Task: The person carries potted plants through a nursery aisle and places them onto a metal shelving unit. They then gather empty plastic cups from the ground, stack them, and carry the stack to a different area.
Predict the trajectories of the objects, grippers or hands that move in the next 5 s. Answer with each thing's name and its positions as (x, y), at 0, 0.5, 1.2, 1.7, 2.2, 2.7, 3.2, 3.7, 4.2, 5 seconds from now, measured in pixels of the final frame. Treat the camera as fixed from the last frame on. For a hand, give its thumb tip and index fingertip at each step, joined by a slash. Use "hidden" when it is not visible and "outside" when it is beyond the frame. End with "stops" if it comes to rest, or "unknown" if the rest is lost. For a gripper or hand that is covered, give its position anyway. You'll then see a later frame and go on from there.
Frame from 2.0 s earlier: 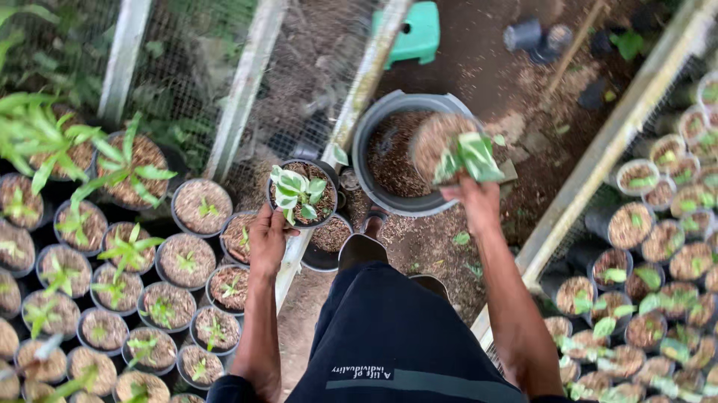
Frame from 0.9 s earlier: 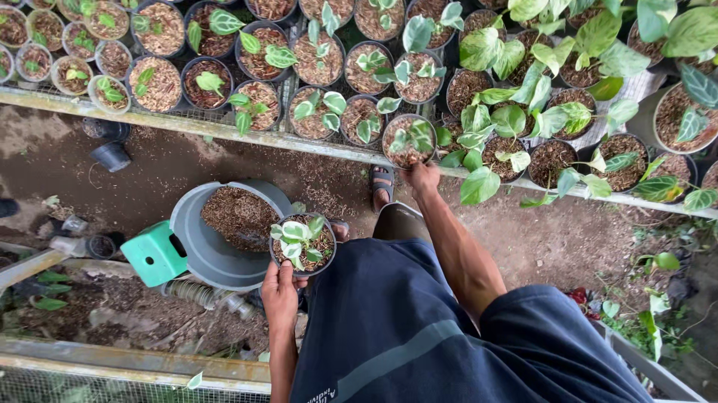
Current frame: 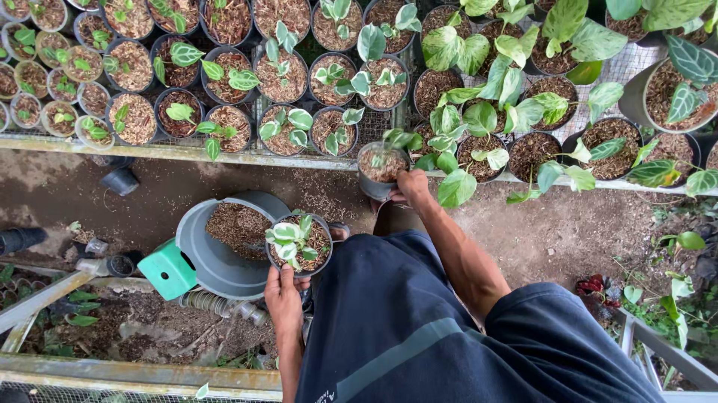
potted plant with white-edged leaves: (298, 244) (304, 249) (307, 246) (316, 226) (346, 192) (364, 211) (391, 229) (388, 158) (442, 122) (458, 97)
potted plant with green variegated leaves: (384, 167) (381, 134) (382, 139) (390, 138) stops
left hand: (286, 265)/(290, 255) (292, 270)/(297, 261) (295, 267)/(299, 257) (302, 245)/(308, 239) (327, 201)/(329, 191) (342, 219)/(344, 212) (368, 235)/(370, 230) (341, 183)/(344, 174) (317, 55)/(319, 58) (313, 163)/(316, 168)
right hand: (400, 172)/(396, 182) (394, 151)/(393, 151) (393, 153)/(391, 158) (393, 157)/(385, 163) (376, 197)/(373, 181) (386, 225)/(388, 205) (408, 243)/(408, 225) (414, 171)/(409, 151) (457, 145)/(453, 130) (479, 131)/(475, 111)

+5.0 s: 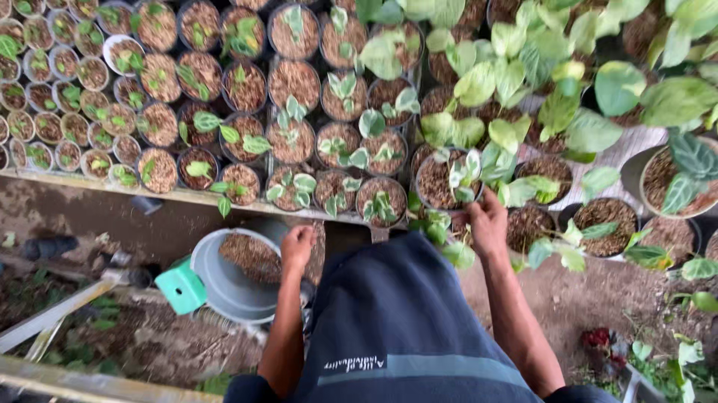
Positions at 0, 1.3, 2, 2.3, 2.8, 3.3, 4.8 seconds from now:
potted plant with white-edged leaves: (448, 180) outside outside outside outside outside hidden
left hand: (313, 219)/(316, 223) (318, 118)/(325, 119) (308, 158)/(316, 155) (305, 165)/(313, 164) (303, 162)/(311, 164) (328, 169)/(327, 168) (283, 292)/(285, 289)
right hand: (471, 204)/(468, 184) outside outside outside outside (421, 153)/(419, 158) (332, 252)/(320, 240)

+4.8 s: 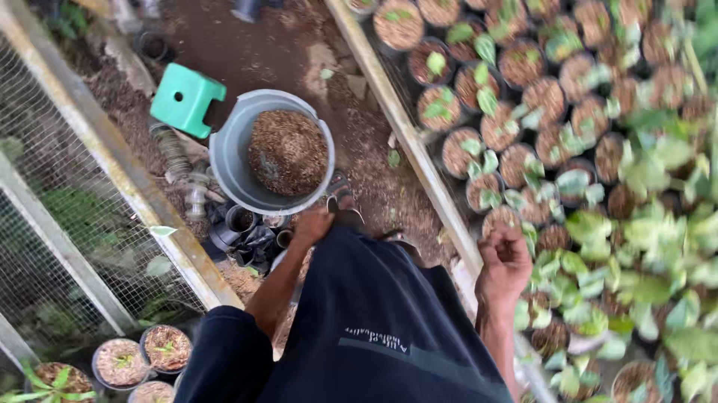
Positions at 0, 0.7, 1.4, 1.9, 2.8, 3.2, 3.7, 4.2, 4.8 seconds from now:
black plastic pot: (247, 9) (247, 9) (247, 9) (247, 9) (247, 9) (247, 9) outside outside outside
short stack of black pots: hidden hidden outside outside outside outside (295, 8) outside outside
left hand: (337, 213)/(334, 211) (294, 219)/(291, 227) (295, 136)/(293, 147) (250, 79)/(249, 88) (188, 52)/(192, 63) (183, 42)/(175, 43) (241, 22)/(228, 9) (202, 4)/outside (142, 52)/(122, 49)
right hand: (484, 240)/(496, 225) (410, 116)/(406, 104) (447, 41)/(451, 23) outside outside outside (286, 9)/(292, 0) (292, 0)/outside outside

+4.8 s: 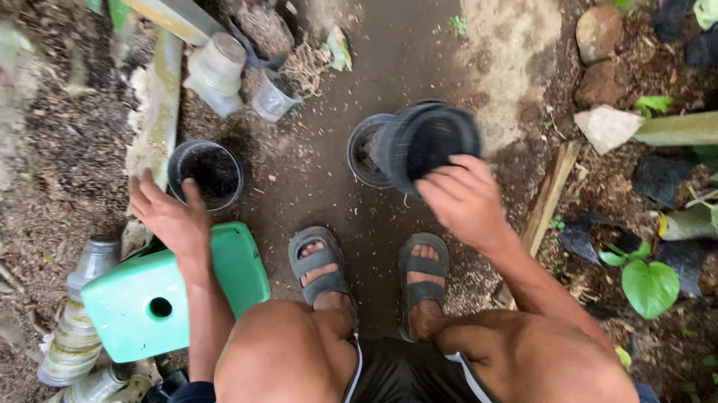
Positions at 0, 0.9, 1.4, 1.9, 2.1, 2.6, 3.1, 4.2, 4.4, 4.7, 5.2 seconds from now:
short stack of black pots: (429, 148) (407, 131) (377, 150) (379, 152) (376, 151) hidden hidden hidden hidden hidden hidden
black plastic pot with soil residue: (208, 176) (347, 152) hidden hidden hidden hidden hidden hidden hidden hidden hidden
tall stack of black pots: outside outside outside outside outside (382, 115) stops
clear plastic cup: (275, 95) (275, 95) (275, 95) (275, 95) (275, 95) (275, 95) (275, 95) (269, 125) (263, 141) stops
wilted leaf with dry roots: (338, 49) (338, 49) (338, 49) (338, 49) (338, 49) (338, 49) (338, 49) (338, 49) (338, 49) (338, 49) (284, 56)
left hand: (190, 181)/(149, 170) (328, 147)/(324, 133) (357, 156)/(336, 129) (358, 164)/(343, 140) (348, 158)/(339, 136) (328, 139)/(334, 119) (251, 97)/(210, 79) (296, 136)/(248, 120) (295, 133)/(241, 111) (324, 76)/(320, 34) (282, 90)/(276, 73)
right hand: (428, 197)/(425, 185) (441, 140)/(441, 130) outside outside outside (434, 98)/(421, 84) (459, 94)/(454, 94) (474, 145)/(475, 139) (475, 146)/(478, 143) (480, 156)/(473, 149) (450, 214)/(451, 199)

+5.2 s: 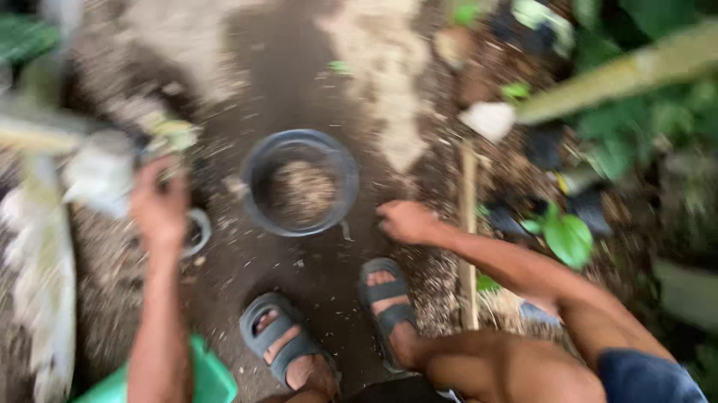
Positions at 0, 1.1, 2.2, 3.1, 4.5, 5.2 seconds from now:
clear plastic cup: (193, 232) (193, 232) (193, 232) (174, 189) outside outside
wilted leaf with dry roots: (171, 138) (514, 133) stops
left hand: (181, 169)/(169, 155) (176, 196)/(186, 195) (192, 230)/(198, 224) (205, 189)/(137, 196) outside outside
right hand: (385, 228)/(381, 214) (442, 217)/(438, 214) (532, 119)/(535, 120) (363, 217)/(346, 208) (379, 206)/(363, 201) (387, 208)/(363, 206)

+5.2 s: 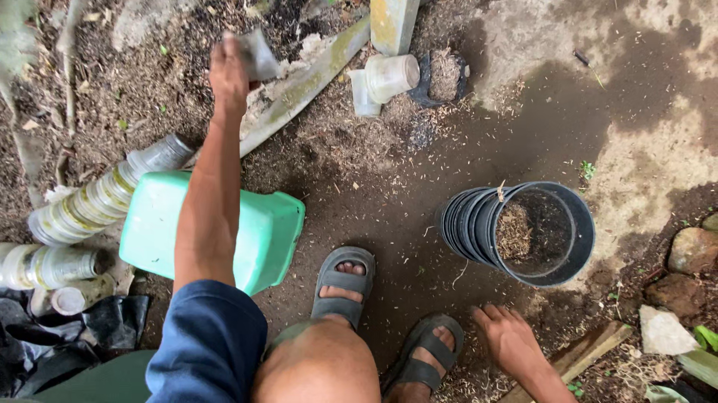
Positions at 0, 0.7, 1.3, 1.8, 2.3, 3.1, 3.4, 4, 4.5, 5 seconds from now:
clear plastic cup: (256, 55) (372, 91) stops
short stack of clear plastic cups: (384, 82) (384, 82) (336, 122) (346, 130) (397, 192) (391, 201) (384, 186) (373, 176) (356, 173) (361, 155)
left hand: (236, 43)/(229, 37) (376, 104)/(377, 50) (347, 139)/(312, 109) (323, 127)/(333, 119) (363, 196)/(393, 185) (367, 196)/(394, 202) (371, 189)/(394, 191) (371, 163)/(391, 165) (336, 156)/(360, 150) (353, 158)/(383, 151)
right hand: (491, 331)/(474, 305) (475, 329)/(466, 306) (474, 333)/(466, 311) (463, 330)/(459, 310) (385, 220)/(398, 193) (369, 218)/(380, 208) (362, 197)/(370, 193) (394, 171)/(391, 180) unknown

